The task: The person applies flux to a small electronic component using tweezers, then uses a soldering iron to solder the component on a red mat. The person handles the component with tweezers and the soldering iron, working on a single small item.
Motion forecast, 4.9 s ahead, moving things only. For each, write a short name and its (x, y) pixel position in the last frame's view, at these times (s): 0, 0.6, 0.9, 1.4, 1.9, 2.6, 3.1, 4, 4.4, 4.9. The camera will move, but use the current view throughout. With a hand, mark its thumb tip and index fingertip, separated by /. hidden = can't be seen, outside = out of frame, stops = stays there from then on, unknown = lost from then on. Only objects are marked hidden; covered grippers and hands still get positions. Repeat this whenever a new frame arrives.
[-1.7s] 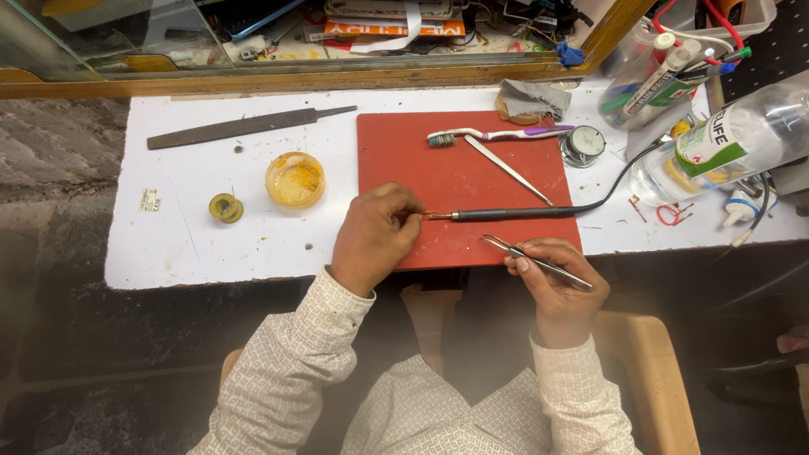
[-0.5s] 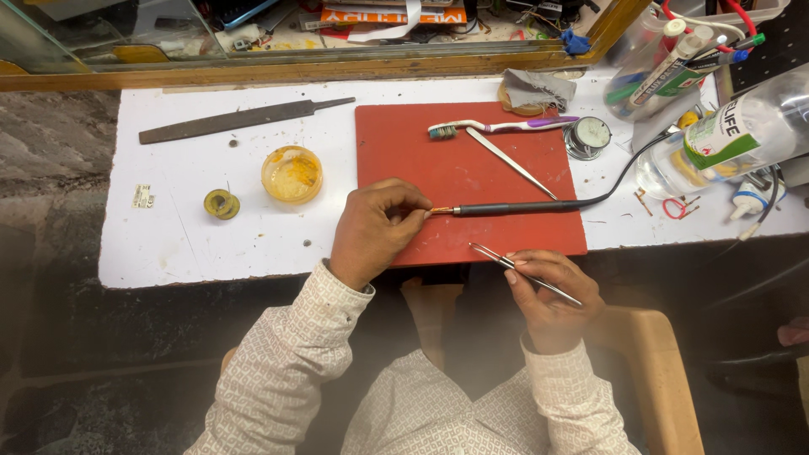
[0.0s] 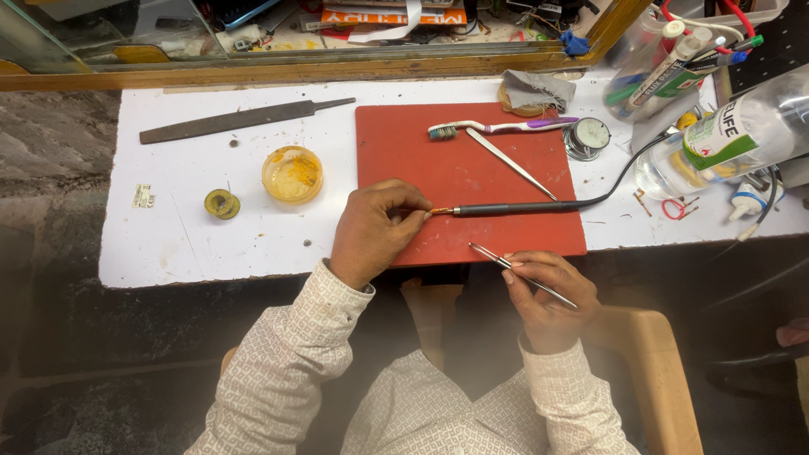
curved metal tweezers with dark grip: (523, 276) (525, 274) (541, 265) (560, 246) (553, 253) (530, 271) (537, 267) (560, 245) (546, 246) (546, 248)
right hand: (506, 273)/(516, 267) (509, 273)/(518, 265) (523, 262)/(534, 256) (540, 244)/(557, 236) (533, 251)/(544, 243) (511, 271)/(519, 263) (521, 267)/(529, 259) (552, 253)/(556, 238) (537, 251)/(545, 239) (537, 252)/(545, 240)

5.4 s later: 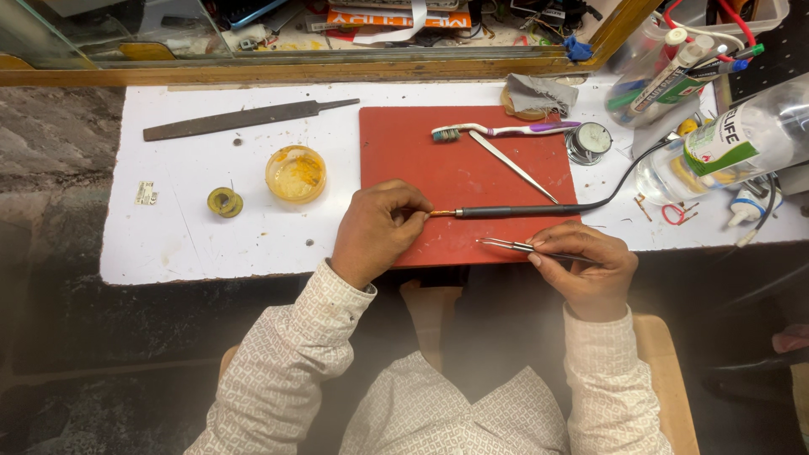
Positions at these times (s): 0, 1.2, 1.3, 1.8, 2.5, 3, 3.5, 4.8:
curved metal tweezers with dark grip: (541, 250) (538, 250) (537, 250) (537, 250) (535, 239) (510, 222) (494, 238) (488, 250)

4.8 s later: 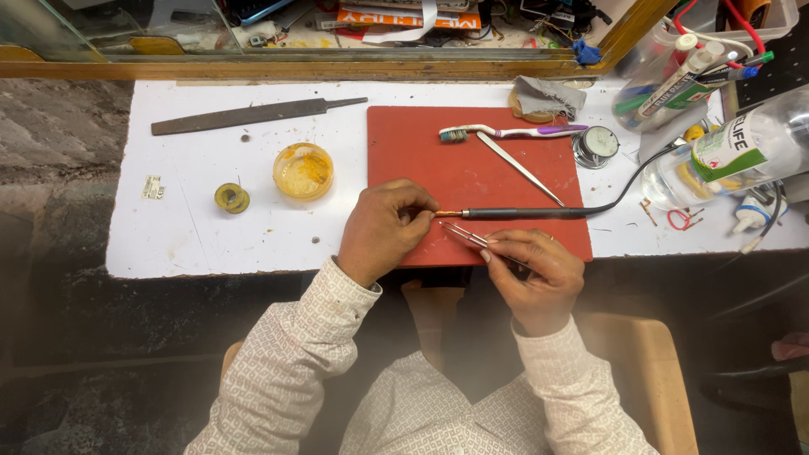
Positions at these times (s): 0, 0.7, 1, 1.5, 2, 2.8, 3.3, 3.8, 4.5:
curved metal tweezers with dark grip: (494, 250) (491, 249) (489, 251) (488, 251) (494, 251) (507, 222) stops
right hand: (488, 250)/(494, 242) (484, 251)/(489, 244) (483, 251)/(489, 244) (483, 252)/(488, 244) (488, 251)/(493, 245) (501, 227)/(506, 223) (499, 226)/(505, 220) stops

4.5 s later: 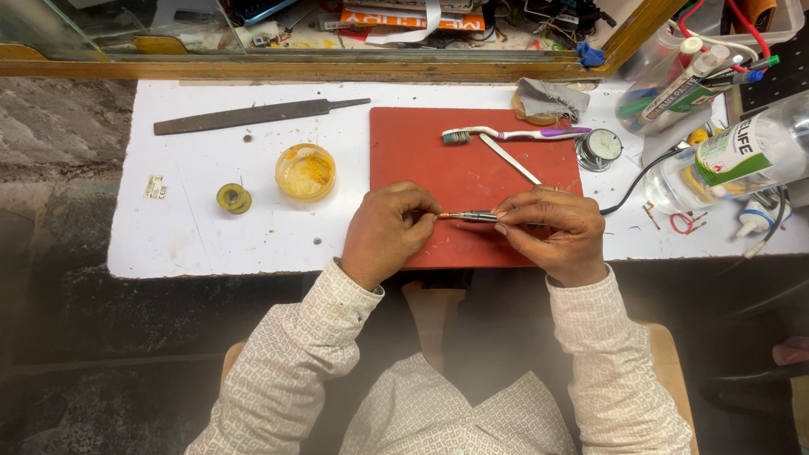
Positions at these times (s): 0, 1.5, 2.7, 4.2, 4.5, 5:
curved metal tweezers with dark grip: (507, 220) (518, 232) (477, 259) stops
right hand: (500, 224)/(504, 219) (513, 235)/(519, 228) (473, 258)/(476, 259) stops

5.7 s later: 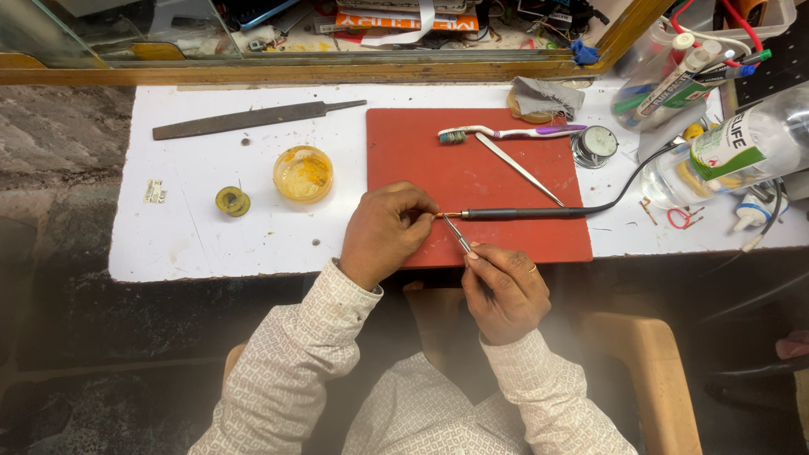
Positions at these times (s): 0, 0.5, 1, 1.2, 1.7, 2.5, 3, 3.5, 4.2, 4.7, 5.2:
curved metal tweezers with dark grip: (474, 257) (474, 256) (474, 256) (484, 254) (511, 211) (503, 213) stops
right hand: (468, 255)/(471, 255) (469, 255)/(472, 255) (468, 254)/(473, 255) (479, 254)/(486, 251) (505, 217)/(511, 210) (497, 218)/(501, 209) stops

